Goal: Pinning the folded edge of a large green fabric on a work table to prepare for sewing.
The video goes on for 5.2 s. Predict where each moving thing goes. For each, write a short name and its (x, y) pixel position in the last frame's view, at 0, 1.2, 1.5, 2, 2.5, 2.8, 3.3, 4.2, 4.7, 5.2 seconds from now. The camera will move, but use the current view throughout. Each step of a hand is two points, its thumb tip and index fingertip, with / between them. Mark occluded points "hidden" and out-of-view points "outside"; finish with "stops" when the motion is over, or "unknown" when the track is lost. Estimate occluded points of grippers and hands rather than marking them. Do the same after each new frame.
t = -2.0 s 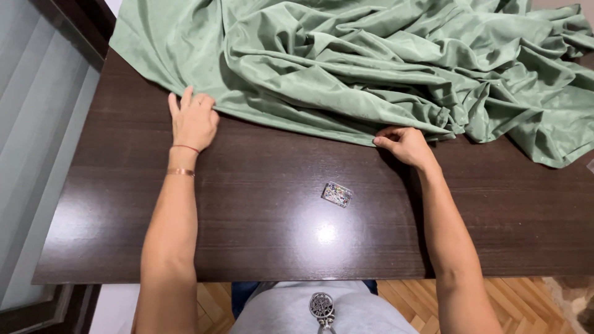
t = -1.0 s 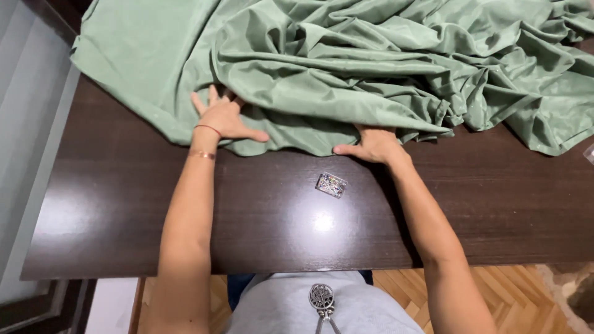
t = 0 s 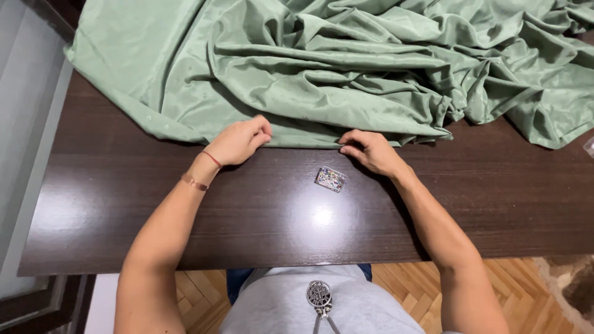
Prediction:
left hand: (267, 138)/(267, 136) (275, 140)/(263, 146) (274, 143)/(261, 147) (268, 142)/(261, 146) (275, 140)/(278, 148) (274, 141)/(274, 147) (278, 147)/(279, 147) (284, 147)/(284, 148) (286, 143)/(285, 143) (283, 139)/(279, 145)
right hand: (340, 150)/(338, 141) (341, 143)/(339, 142) (342, 147)/(343, 143) (350, 146)/(347, 138) (345, 153)/(343, 148) (330, 184)/(334, 178) (329, 178)/(330, 176) (300, 145)/(297, 143) stops

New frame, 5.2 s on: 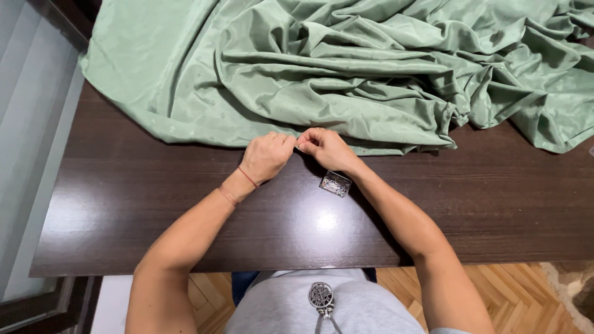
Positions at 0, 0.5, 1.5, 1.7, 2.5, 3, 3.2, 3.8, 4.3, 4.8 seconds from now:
large green fabric: (338, 71) (338, 70) (355, 67) (354, 69) (362, 65) (352, 65) stops
left hand: (289, 143)/(284, 149) (290, 146)/(285, 154) (256, 151)/(242, 153) (265, 172)/(255, 175) (249, 112)/(191, 91) (328, 171)/(314, 154) (291, 155)/(292, 143) (299, 154)/(288, 148) (301, 165)/(295, 152) (303, 160)/(298, 157)
right hand: (300, 149)/(300, 147) (299, 149)/(299, 143) (366, 135)/(370, 130) (365, 139)/(368, 131) (380, 107)/(404, 97) (361, 153)/(356, 139) (365, 152)/(361, 139) (358, 152)/(357, 144) (358, 157)/(355, 147) (356, 159)/(355, 152)

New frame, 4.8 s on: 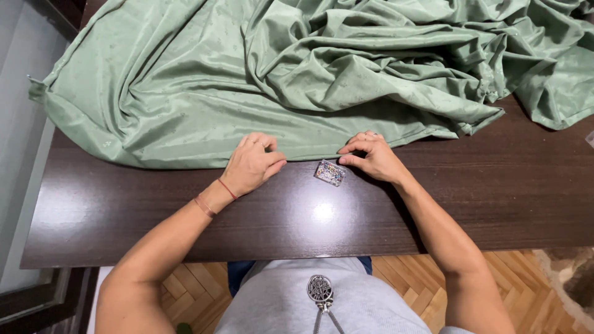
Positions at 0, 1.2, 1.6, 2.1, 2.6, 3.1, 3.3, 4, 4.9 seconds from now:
left hand: (285, 161)/(281, 157) (282, 157)/(270, 156) (283, 156)/(284, 161) (280, 139)/(282, 143) (286, 150)/(284, 144) (291, 139)/(286, 147) (295, 137)/(288, 143) (290, 137)/(286, 143) (271, 134)/(263, 121)
right hand: (339, 161)/(339, 153) (339, 154)/(342, 148) (332, 172)/(333, 170) (330, 173)/(337, 169) (323, 141)/(323, 142) (300, 132)/(300, 127) (300, 134)/(300, 130) (300, 143)/(305, 140) (355, 119)/(359, 120)

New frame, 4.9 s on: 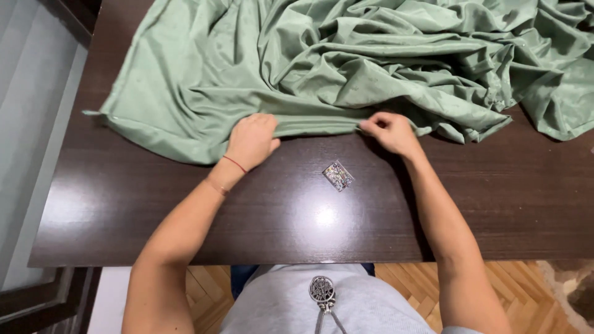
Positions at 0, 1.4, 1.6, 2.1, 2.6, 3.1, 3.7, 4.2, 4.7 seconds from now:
left hand: (278, 141)/(271, 128) (278, 164)/(273, 157) (277, 162)/(275, 155) (278, 162)/(276, 160) (282, 162)/(280, 153) (285, 162)/(282, 161) (285, 159)/(271, 164) (286, 161)/(293, 163) (289, 159)/(291, 165)
right hand: (361, 127)/(366, 128) (344, 158)/(341, 149) (344, 158)/(342, 151) (344, 154)/(344, 154) (345, 154)/(344, 153) (345, 155)/(346, 154) (343, 155)/(347, 150) (337, 180)/(340, 176) (335, 182)/(341, 178)

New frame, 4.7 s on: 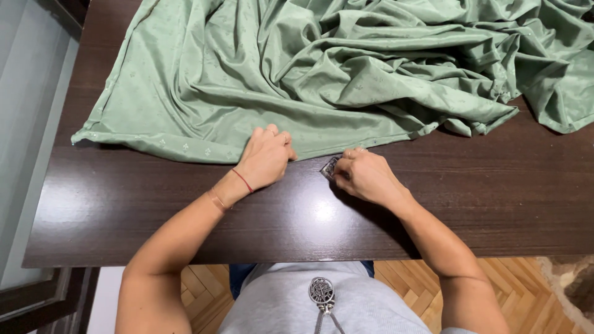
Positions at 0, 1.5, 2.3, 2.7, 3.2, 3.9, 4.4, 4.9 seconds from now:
large green fabric: (350, 71) (351, 70) (346, 70) (348, 69) (350, 68) (358, 61) stops
sewing pin: hidden hidden (293, 134) (299, 142) (301, 144) hidden hidden hidden
left hand: (288, 157)/(290, 163) (290, 143)/(284, 148) (287, 151)/(278, 149) (287, 154)/(278, 155) (298, 166)/(291, 151) (267, 151)/(263, 136) (274, 152)/(267, 139) (238, 155)/(235, 145)
right hand: (335, 180)/(341, 175) (338, 168)/(339, 165) (295, 132)/(298, 129) (301, 143)/(305, 139) (301, 145)/(305, 143) (342, 141)/(347, 137) (308, 148)/(305, 136) (317, 150)/(314, 144)

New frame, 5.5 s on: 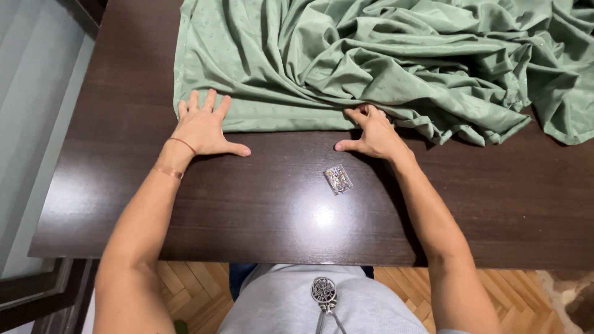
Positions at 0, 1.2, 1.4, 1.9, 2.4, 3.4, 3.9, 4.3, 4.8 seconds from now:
left hand: (251, 156)/(227, 99) (303, 144)/(297, 142) (305, 145)/(297, 145) (298, 141)/(283, 148) (297, 141)/(282, 147) (297, 140)/(283, 146) (301, 141)/(291, 142) (298, 148)/(290, 148) (296, 147)/(287, 150)
right hand: (337, 149)/(346, 113) (337, 140)/(337, 133) (337, 140)/(338, 136) (342, 137)/(344, 132) (338, 160)/(340, 158) (341, 181)/(346, 179) (345, 171)/(349, 168) (303, 131)/(304, 131) (311, 143)/(314, 141)

